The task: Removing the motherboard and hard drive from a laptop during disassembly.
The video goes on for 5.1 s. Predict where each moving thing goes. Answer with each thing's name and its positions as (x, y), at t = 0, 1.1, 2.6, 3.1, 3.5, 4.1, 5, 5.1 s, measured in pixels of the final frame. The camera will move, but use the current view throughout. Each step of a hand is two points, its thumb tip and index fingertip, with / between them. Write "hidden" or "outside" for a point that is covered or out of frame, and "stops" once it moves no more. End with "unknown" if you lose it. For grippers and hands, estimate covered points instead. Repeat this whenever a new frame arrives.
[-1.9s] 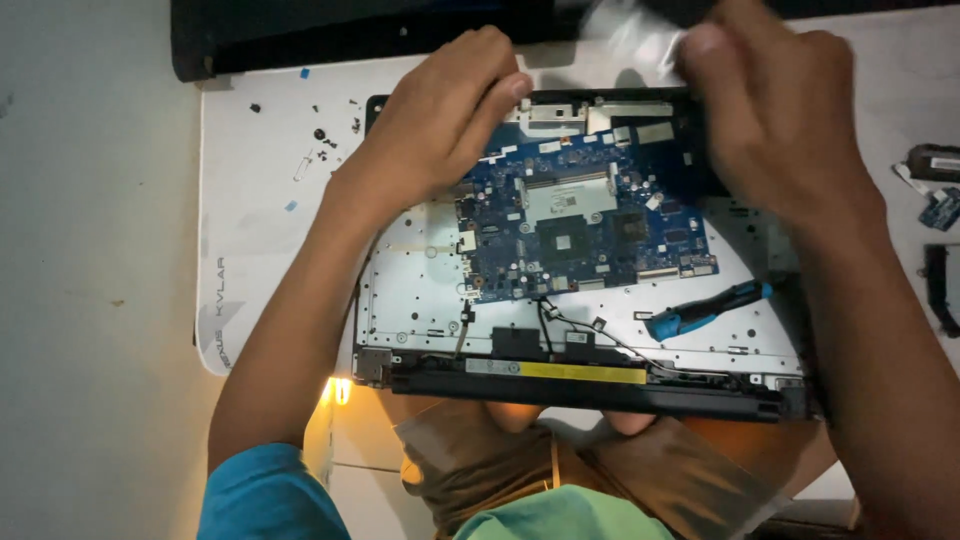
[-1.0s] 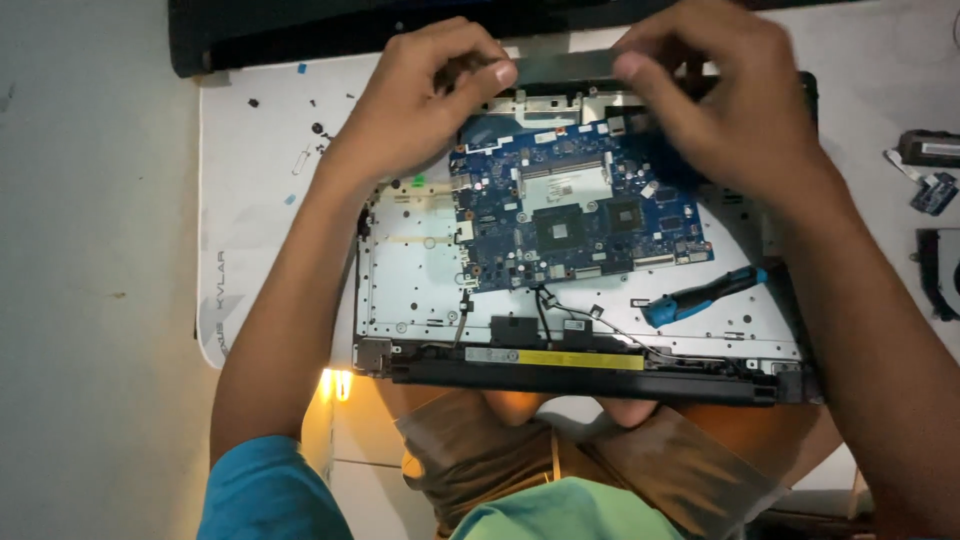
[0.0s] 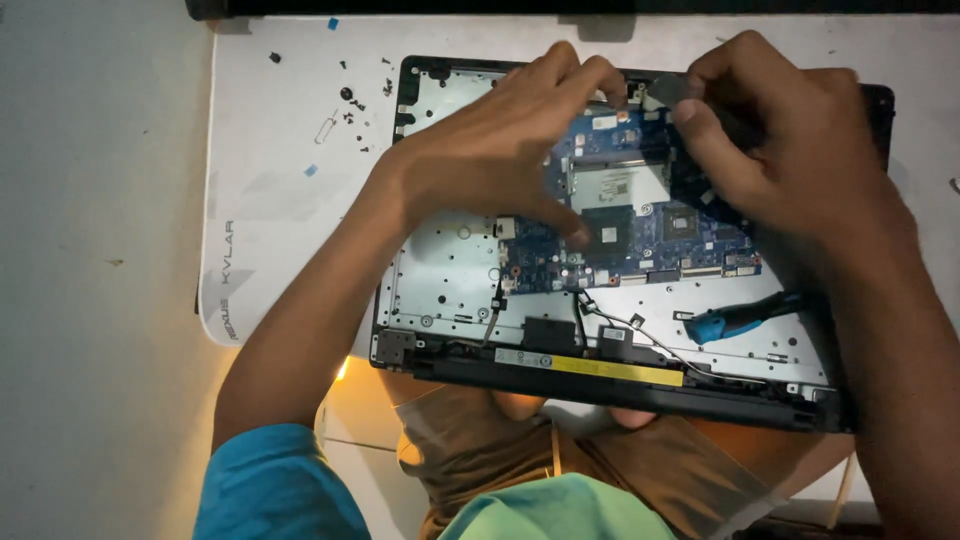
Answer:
blue laptop motherboard: (630, 202) (620, 159) stops
left hand: (567, 249)/(614, 102) (594, 137)/(610, 76) (597, 142)/(606, 85) stops
right hand: (695, 115)/(697, 95) (664, 169)/(655, 156) (642, 182)/(638, 168) (656, 175)/(621, 164) (667, 169)/(624, 162) (663, 186)/(622, 170) (677, 176)/(632, 171) (742, 98)/(711, 90)

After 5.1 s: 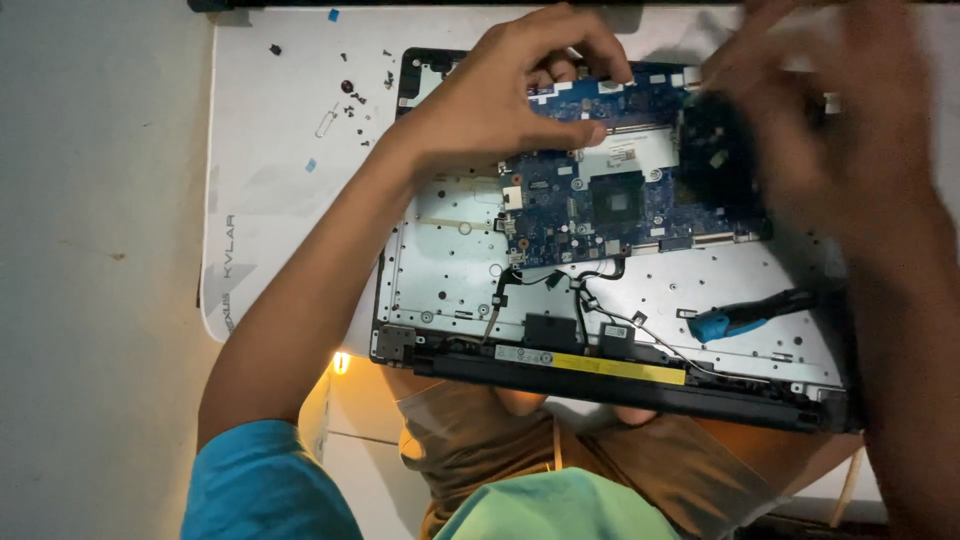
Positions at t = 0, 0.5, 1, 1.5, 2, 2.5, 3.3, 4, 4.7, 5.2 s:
blue laptop motherboard: (630, 160) (663, 135) (732, 44) (692, 50) (674, 55) (720, 38) (719, 23) (269, 317) (373, 262) (579, 125)
left hand: (601, 141)/(616, 84) (612, 120)/(631, 24) (670, 114)/outside (671, 111)/outside (642, 112)/outside outside (608, 39)/outside (282, 366)/(229, 336) (362, 335)/(300, 289) (501, 217)/(451, 160)
right hand: (751, 97)/(720, 89) (785, 80)/(798, 22) outside (843, 4)/outside (821, 23)/outside outside outside (688, 140)/(688, 117) (733, 129)/(692, 77) (661, 154)/(765, 24)

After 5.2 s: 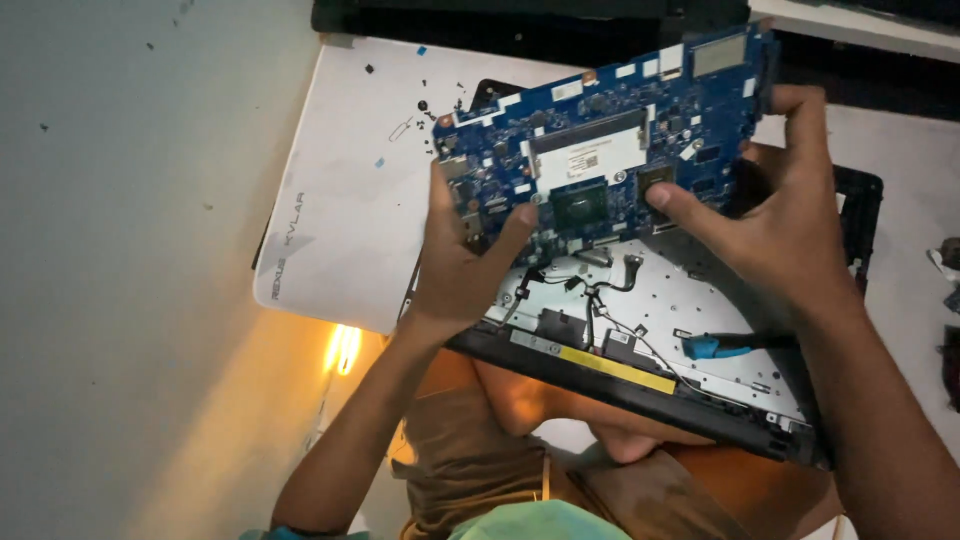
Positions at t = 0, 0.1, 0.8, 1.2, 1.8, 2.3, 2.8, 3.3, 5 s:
blue laptop motherboard: (600, 158) (598, 159) (515, 174) (320, 248) (362, 237) (346, 220) stops
hard drive in metal caddy: outside outside outside outside outside outside outside (844, 225) (712, 139)
green RAM module: outside outside outside outside outside outside outside (832, 230) (345, 217)
blue and black screwdriver: (738, 345) (738, 345) (738, 345) (738, 345) (738, 345) (738, 345) (757, 385) hidden hidden
left hand: (529, 216)/(498, 167) (531, 212)/(507, 159) (441, 228)/(418, 187) (314, 315)/(280, 290) (359, 352)/(356, 366) (757, 508)/(760, 493) (769, 478)/(779, 458) (786, 280)/(748, 158) (359, 224)/(336, 201)
right hand: (661, 197)/(743, 108) (659, 200)/(743, 114) (679, 190)/(699, 120) (671, 180)/(680, 162) (742, 134)/(757, 114) (907, 372)/outside outside (798, 281)/(929, 170) (729, 237)/(716, 104)

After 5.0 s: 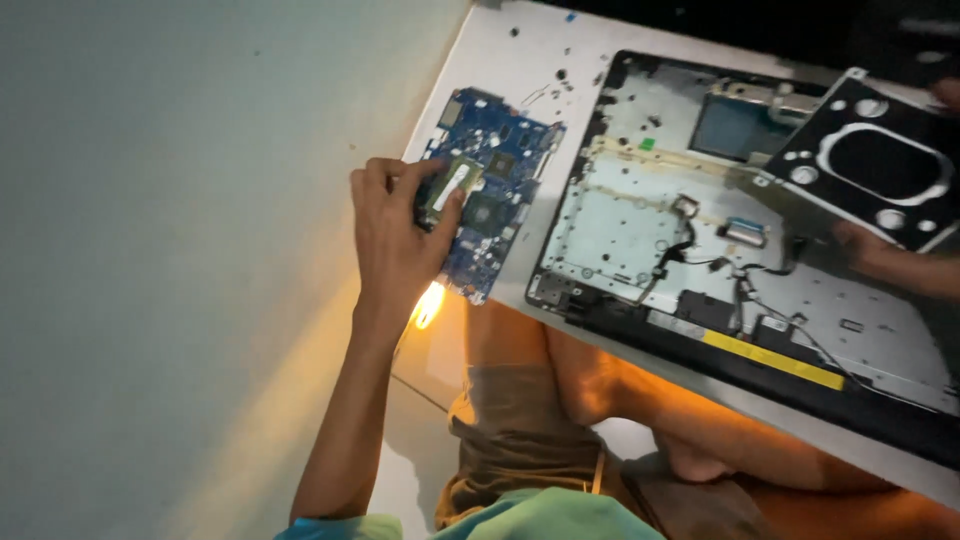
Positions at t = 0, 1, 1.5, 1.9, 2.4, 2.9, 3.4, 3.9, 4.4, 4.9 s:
hard drive in metal caddy: (873, 160) outside outside outside (787, 224) (798, 226) (801, 198) (817, 197) (808, 208) (816, 188)
left hand: (463, 198)/(443, 171) outside outside (943, 269)/outside (738, 239)/(800, 190) (722, 237)/(797, 206) (716, 218)/(792, 177) (758, 192)/(802, 161) (747, 204)/(796, 171) (732, 184)/(782, 133)
right hand: (861, 270)/(899, 121) (914, 200)/outside (939, 241)/outside (863, 245)/outside (797, 221)/(811, 198) (828, 207)/(812, 179) (835, 213)/(819, 162) (821, 206)/(818, 165) (785, 224)/(802, 176) (819, 200)/(816, 154)

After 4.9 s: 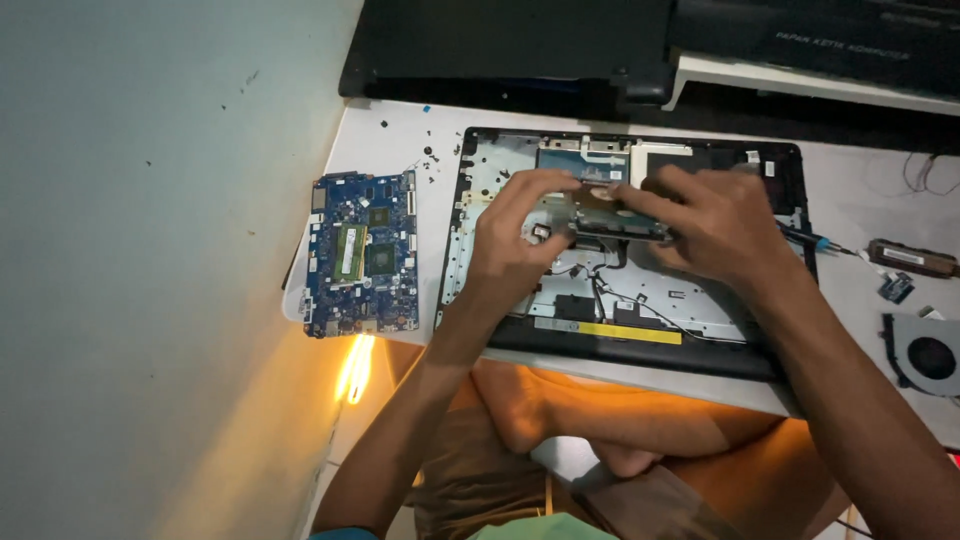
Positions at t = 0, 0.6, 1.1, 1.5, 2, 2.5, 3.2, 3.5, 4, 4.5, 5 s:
hard drive in metal caddy: (618, 212) (618, 215) (601, 218) (614, 231) (617, 237) (613, 238) (608, 237) (607, 239) (614, 228) (632, 190) (636, 192)
left hand: (569, 220)/(582, 179) (584, 225)/(560, 154) (576, 221)/(569, 170) (590, 232)/(590, 176) (592, 239)/(594, 180) (592, 236)/(581, 176) (589, 229)/(581, 188) (563, 206)/(580, 193) (582, 229)/(578, 175) (577, 245)/(589, 188) (580, 252)/(590, 197)
right hand: (639, 223)/(624, 192) (651, 189)/(624, 189) (669, 190)/(659, 139) (646, 217)/(632, 173) (658, 214)/(642, 175) (651, 226)/(638, 177) (647, 227)/(637, 176) (644, 229)/(635, 182) (649, 216)/(641, 172) (674, 174)/(676, 130) (677, 177)/(682, 132)

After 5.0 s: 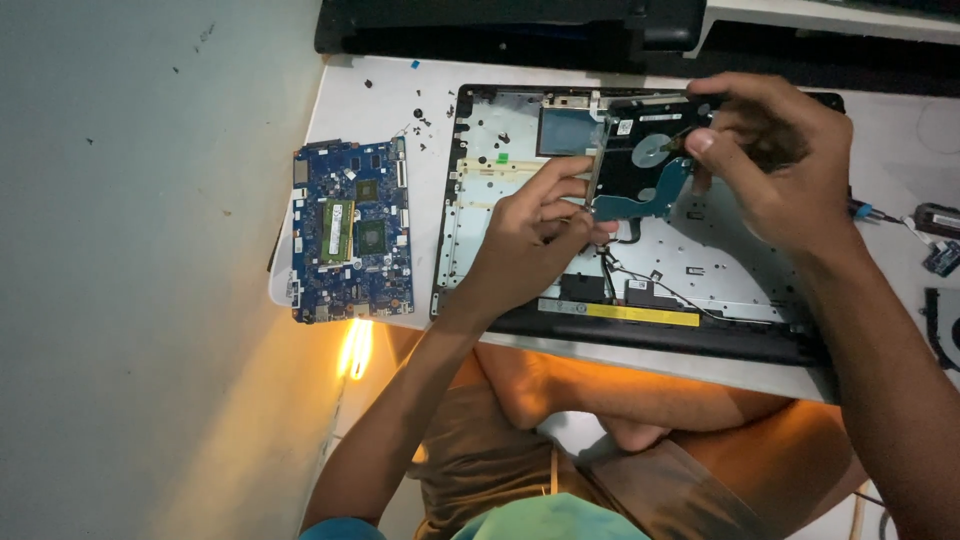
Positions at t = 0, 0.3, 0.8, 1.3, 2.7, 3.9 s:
hard drive in metal caddy: (648, 158) (622, 186) (615, 179) (611, 177) (606, 184) (607, 191)
left hand: (586, 227)/(596, 166) (576, 203)/(579, 180) (547, 187)/(565, 151) (580, 195)/(571, 141) (578, 196)/(578, 153) (598, 211)/(551, 141)
right hand: (694, 138)/(701, 86) (721, 205)/(697, 178) (649, 208)/(644, 188) (640, 209)/(648, 189) (635, 213)/(641, 189) (626, 233)/(646, 200)

